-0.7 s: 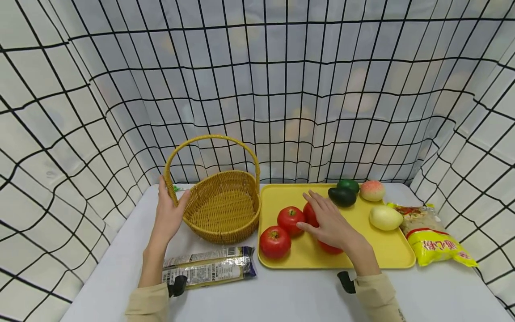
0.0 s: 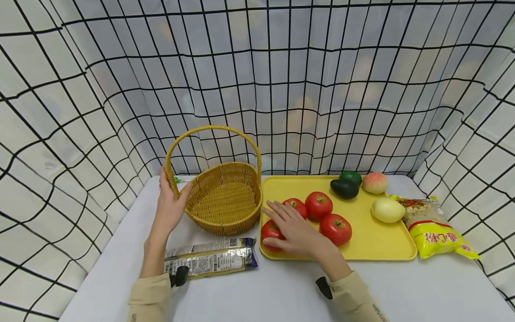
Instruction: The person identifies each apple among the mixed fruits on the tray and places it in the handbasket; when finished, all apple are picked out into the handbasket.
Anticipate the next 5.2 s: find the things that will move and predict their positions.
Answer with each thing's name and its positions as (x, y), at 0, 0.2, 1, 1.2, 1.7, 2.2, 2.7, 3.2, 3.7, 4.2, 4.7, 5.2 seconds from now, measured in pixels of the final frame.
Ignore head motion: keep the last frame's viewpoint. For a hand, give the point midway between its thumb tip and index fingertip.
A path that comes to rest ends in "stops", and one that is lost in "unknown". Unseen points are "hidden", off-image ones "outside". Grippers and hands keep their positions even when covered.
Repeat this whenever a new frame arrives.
red apple: (271, 235) (271, 235) (275, 238) (276, 238) (276, 240) (276, 236) (281, 215) (233, 204) (209, 196) (200, 199) (201, 202) (208, 202)
right hand: (254, 223) (250, 228) (259, 239) (260, 240) (261, 241) (260, 236) (263, 211) (218, 204) (194, 194) (188, 195) (188, 199) (203, 194)

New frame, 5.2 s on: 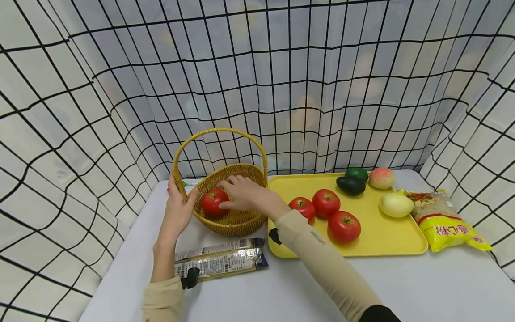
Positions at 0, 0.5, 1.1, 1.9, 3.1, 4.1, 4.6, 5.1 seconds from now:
red apple: (302, 210) hidden hidden (296, 212) (298, 222) (296, 220) (266, 196) (240, 179)
right hand: (211, 194) (267, 192) unknown

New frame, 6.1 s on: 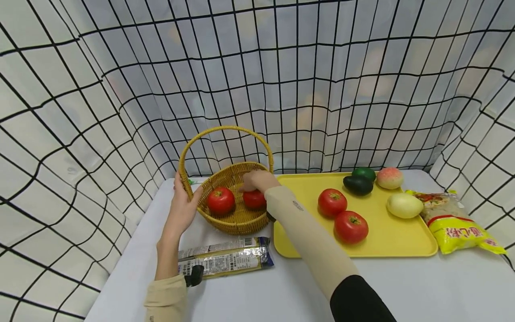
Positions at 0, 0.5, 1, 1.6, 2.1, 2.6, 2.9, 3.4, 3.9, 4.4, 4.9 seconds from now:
red apple: (332, 203) (332, 203) (330, 200) (329, 201) (325, 202) (317, 204) (310, 208) (310, 213) (309, 218) (307, 219) (304, 217)
right hand: (231, 186) (249, 195) (308, 189) (307, 197) (304, 201) (296, 203) (290, 207) (289, 216) (290, 219) (286, 220) (284, 216)

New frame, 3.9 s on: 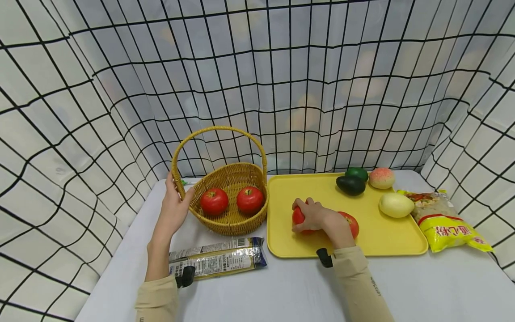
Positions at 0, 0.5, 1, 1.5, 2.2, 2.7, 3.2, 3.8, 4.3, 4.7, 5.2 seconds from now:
red apple: (303, 218) (300, 219) (297, 217) (285, 213) (266, 212) (224, 189) (221, 177) (221, 187) stops
right hand: (283, 220) (280, 221) (278, 217) (268, 213) (250, 209) (207, 188) (204, 174) (204, 181) (205, 183) (210, 181) (214, 183)

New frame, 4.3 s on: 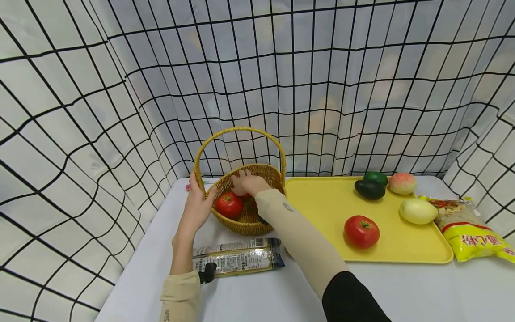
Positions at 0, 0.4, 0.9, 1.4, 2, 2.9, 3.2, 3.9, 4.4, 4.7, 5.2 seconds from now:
red apple: (361, 233) (361, 233) (361, 233) (361, 233) (361, 233) (360, 233) (360, 233) (358, 227) (344, 227) (337, 224) (323, 221)
right hand: (223, 182) (228, 180) (232, 182) (256, 195) (308, 203) (330, 219) (334, 229) (328, 220) (316, 221) (309, 219) (296, 218)

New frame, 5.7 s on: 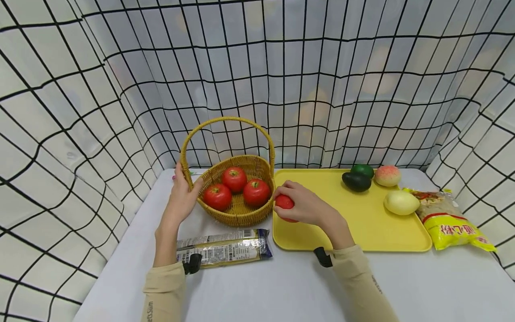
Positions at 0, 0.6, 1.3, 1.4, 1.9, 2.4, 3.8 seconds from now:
red apple: (287, 207) (250, 174) (249, 166) (254, 170) (253, 177) stops
right hand: (264, 205) (230, 170) (230, 168) (231, 170) (232, 175) (234, 181) (283, 195)

